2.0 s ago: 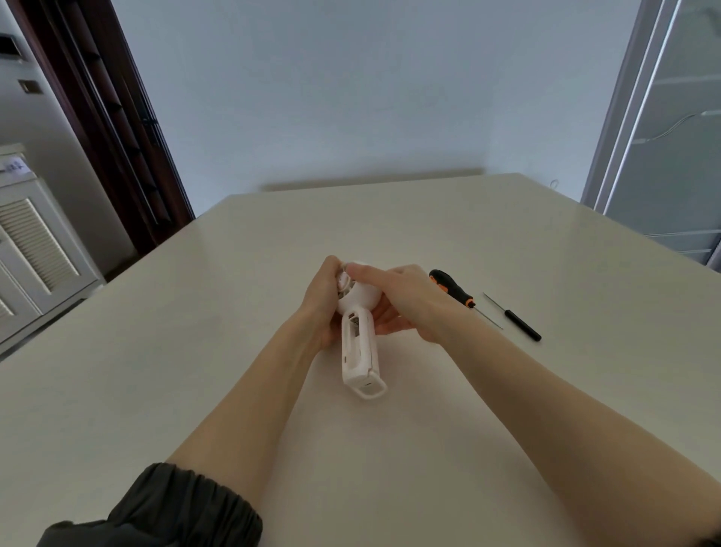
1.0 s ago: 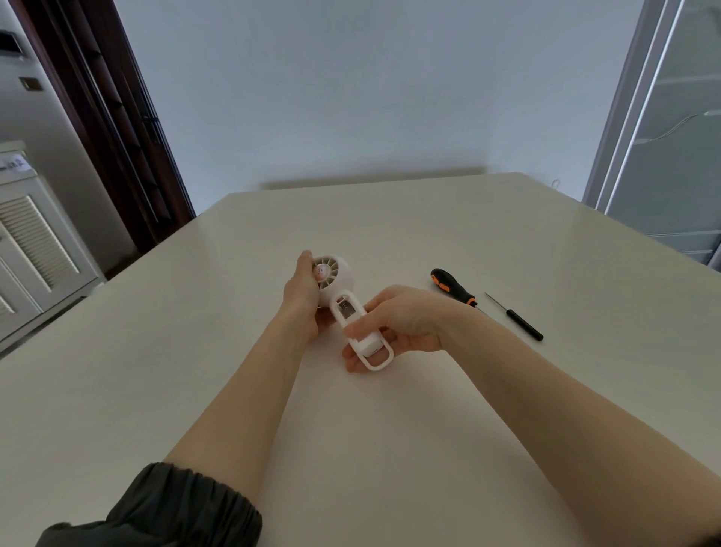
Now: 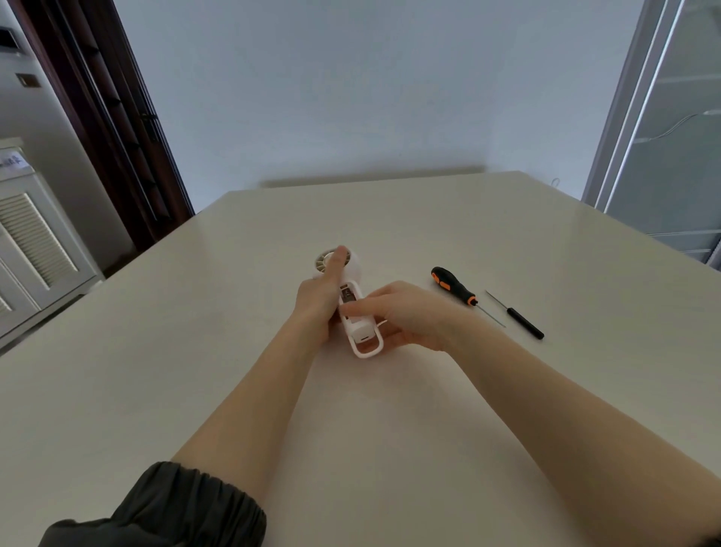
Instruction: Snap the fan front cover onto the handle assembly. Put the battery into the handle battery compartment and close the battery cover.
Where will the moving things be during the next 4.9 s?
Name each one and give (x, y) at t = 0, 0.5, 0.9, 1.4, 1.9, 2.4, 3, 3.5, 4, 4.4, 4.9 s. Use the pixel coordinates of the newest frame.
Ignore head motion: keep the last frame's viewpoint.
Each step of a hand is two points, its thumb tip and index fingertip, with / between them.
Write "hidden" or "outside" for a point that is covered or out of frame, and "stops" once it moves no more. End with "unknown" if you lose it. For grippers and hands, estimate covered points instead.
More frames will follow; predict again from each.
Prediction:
pale pink handheld fan: (350, 301) (356, 307) (360, 314) (360, 314) (360, 314) (368, 312) (370, 303) (366, 280) (361, 290) (379, 290) (368, 289)
green cylindrical battery: hidden (460, 326) (460, 326) (460, 326) (460, 326) (460, 326) (460, 326) (461, 328) (446, 289) (391, 275) (380, 287)
left hand: (347, 247)/(350, 280) (350, 258)/(341, 297) (345, 265)/(319, 284) (344, 264)/(318, 275) (375, 282)/(335, 273) (386, 297)/(329, 263) (380, 290)/(337, 265) (373, 268)/(364, 269) (379, 268)/(354, 259) (378, 264)/(379, 259) (373, 284)/(365, 260)
right hand: (341, 311)/(344, 322) (408, 278)/(402, 285) (432, 281)/(420, 281) (467, 271)/(452, 268) (490, 278)/(480, 274) (498, 294)/(497, 289) (459, 304)/(466, 297) (454, 317)/(456, 308) (440, 274)/(442, 269) (400, 274)/(399, 259) (383, 291)/(375, 283)

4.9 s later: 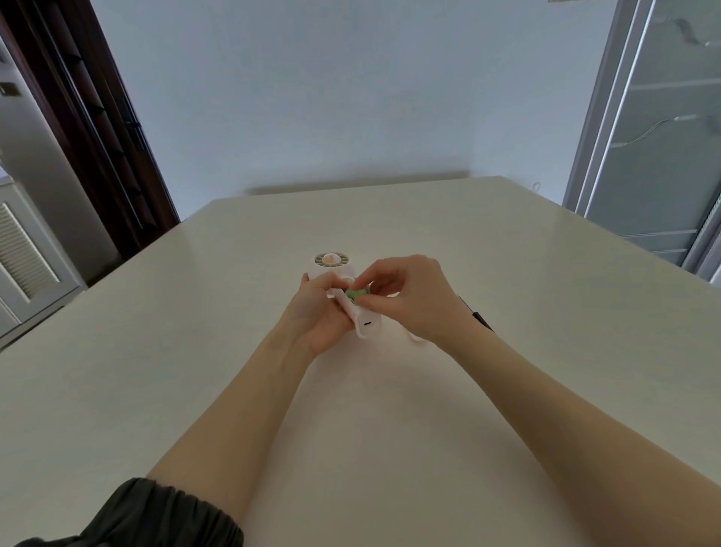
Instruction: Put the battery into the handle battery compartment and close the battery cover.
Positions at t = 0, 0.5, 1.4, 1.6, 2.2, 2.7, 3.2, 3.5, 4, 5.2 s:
pale pink handheld fan: (347, 295) (353, 293) (357, 288) (350, 284) (349, 291) (356, 292) (366, 290) (366, 291) (359, 288) (367, 289)
green cylindrical battery: (357, 293) (357, 295) (361, 289) (354, 290) (354, 295) (360, 298) (373, 294) (376, 296) (365, 294) (374, 291)
pale pink battery cover: (416, 337) (416, 337) (416, 337) (416, 337) (403, 305) (392, 280) (381, 280) (388, 278) (382, 273) (380, 266)
left hand: (352, 290)/(346, 266) (353, 294)/(348, 253) (363, 292)/(344, 251) (357, 285)/(338, 254) (361, 298)/(332, 258) (356, 294)/(333, 257) (369, 298)/(332, 256) (372, 298)/(332, 256) (362, 273)/(333, 253) (367, 282)/(339, 254)
right hand: (361, 297)/(353, 290) (359, 308)/(364, 288) (355, 301)/(370, 300) (375, 274)/(383, 283) (406, 312)/(403, 304) (382, 280)/(384, 280) (393, 283)/(378, 274) (394, 283)/(393, 264) (390, 282)/(400, 265) (400, 268)/(390, 268)

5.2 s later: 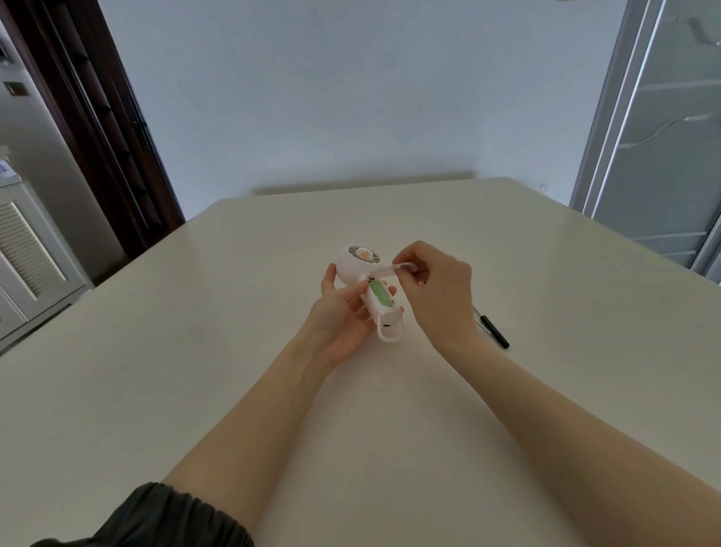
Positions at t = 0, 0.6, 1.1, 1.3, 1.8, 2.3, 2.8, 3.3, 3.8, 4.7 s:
pale pink handheld fan: (374, 292) (369, 289) (353, 291) (349, 291) (360, 286) (365, 287) (367, 287) (358, 278) (359, 264) (356, 275)
green cylindrical battery: (381, 293) (375, 290) (355, 292) hidden hidden hidden hidden hidden hidden hidden
pale pink battery cover: (389, 270) (382, 284) (360, 288) (355, 291) (367, 291) (371, 294) (372, 293) (367, 286) hidden hidden
left hand: (374, 285)/(345, 256) (371, 284)/(347, 260) (355, 288)/(351, 265) (353, 279)/(347, 264) (366, 276)/(333, 258) (368, 278)/(340, 254) (372, 278)/(338, 253) (362, 272)/(330, 253) (368, 266)/(349, 260) (364, 275)/(335, 257)
right hand: (408, 271)/(397, 271) (380, 281)/(378, 283) (362, 291)/(352, 291) (363, 287)/(348, 289) (365, 295)/(358, 302) (365, 297)/(361, 310) (359, 303)/(356, 317) (363, 292)/(358, 305) (367, 289)/(372, 283) (369, 298)/(373, 293)

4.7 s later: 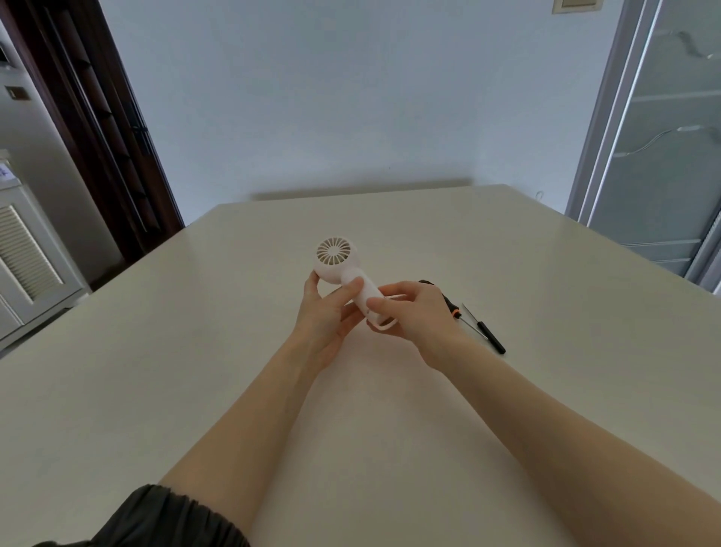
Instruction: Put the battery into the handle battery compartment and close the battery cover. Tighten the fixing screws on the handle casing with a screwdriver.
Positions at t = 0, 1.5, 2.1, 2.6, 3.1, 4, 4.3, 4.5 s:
pale pink handheld fan: (355, 281) (352, 306) (358, 327) stops
black and orange screwdriver: (449, 305) (449, 305) (449, 305) (449, 305) (449, 305) (430, 289) (414, 279) (435, 272)
left hand: (363, 281)/(333, 262) (357, 298)/(328, 281) (365, 289)/(365, 290) (387, 295)/(395, 297) (381, 300)/(381, 302) (372, 286)/(370, 272) (369, 283)/(374, 280) (372, 291)/(372, 282)
right hand: (367, 304)/(371, 298) (434, 307)/(410, 293) (450, 287)/(432, 281) (490, 303)/(479, 297) (487, 312)/(490, 312) (441, 294)/(440, 290) (409, 276)/(409, 283) (426, 267)/(425, 275)

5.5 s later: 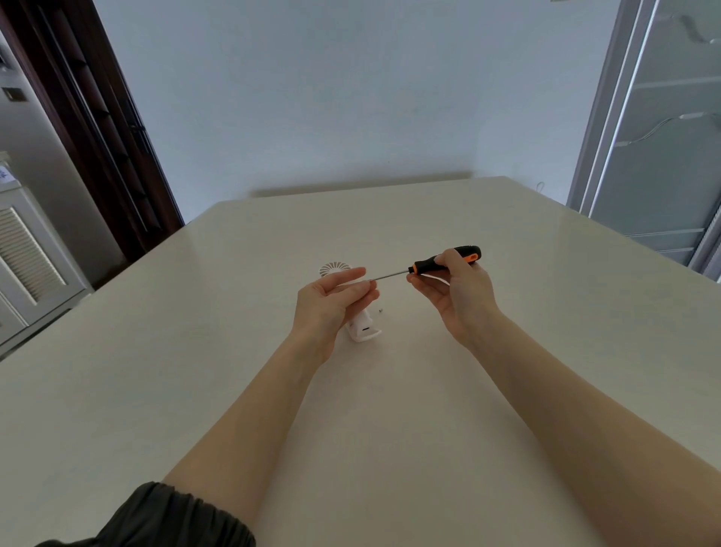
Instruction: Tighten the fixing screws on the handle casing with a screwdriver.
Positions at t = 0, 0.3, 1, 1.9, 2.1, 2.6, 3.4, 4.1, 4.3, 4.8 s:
pale pink handheld fan: (358, 320) (358, 320) (358, 320) (358, 320) (358, 320) (358, 320) (358, 320) (349, 302) (349, 301) (312, 274)
black and orange screwdriver: (440, 262) (440, 258) (436, 250) (402, 243) (404, 242) (398, 246) (392, 250) (380, 258) (379, 258) (381, 276)
tiny metal screw: (373, 280) (374, 282) (378, 286) (374, 305) (375, 310) (372, 312) (369, 315) hidden hidden hidden
left hand: (367, 286)/(366, 270) (369, 287)/(368, 269) (372, 288)/(379, 271) (376, 303)/(382, 286) (362, 291)/(383, 282) (349, 282)/(382, 277) (347, 288)/(376, 281) (359, 293)/(325, 297) (368, 299)/(338, 310) (342, 275)/(326, 279)
right hand: (432, 260)/(436, 260) (430, 255)/(436, 252) (427, 247)/(431, 250) (395, 249)/(399, 245) (396, 249)/(401, 246) (390, 254)/(395, 251) (385, 257)/(389, 255) (375, 268)/(380, 263) (373, 270)/(378, 264) (367, 284)/(382, 279)

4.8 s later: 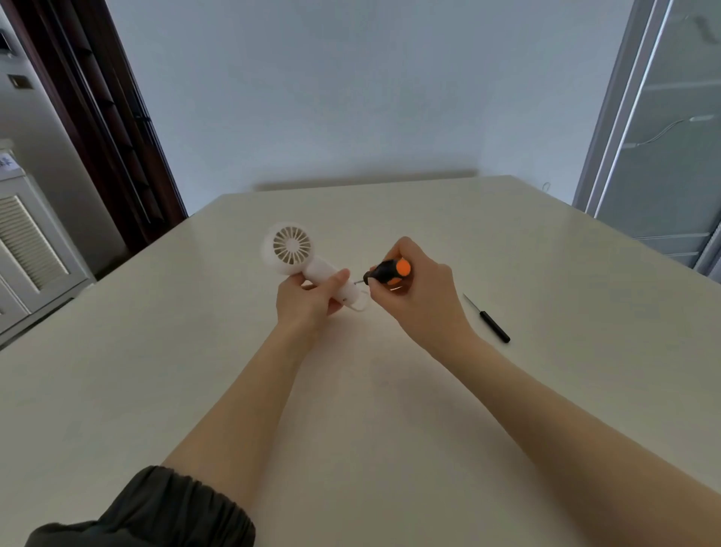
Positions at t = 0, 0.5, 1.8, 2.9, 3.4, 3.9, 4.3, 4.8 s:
black and orange screwdriver: (386, 272) (381, 287) (383, 286) (393, 286) (392, 284) (392, 284) (396, 291) (391, 285)
left hand: (347, 270)/(331, 274) (340, 272)/(325, 269) (349, 267)/(334, 253) (351, 268)/(333, 255) (351, 273)/(334, 259) (351, 274)/(335, 266) (354, 276)/(339, 267) (356, 276)/(342, 268)
right hand: (373, 280)/(388, 274) (376, 285)/(382, 283) (382, 279)/(396, 298) (395, 287)/(398, 281) (385, 279)/(408, 292) (389, 281)/(397, 280) (386, 296)/(397, 283) (392, 279)/(402, 283)

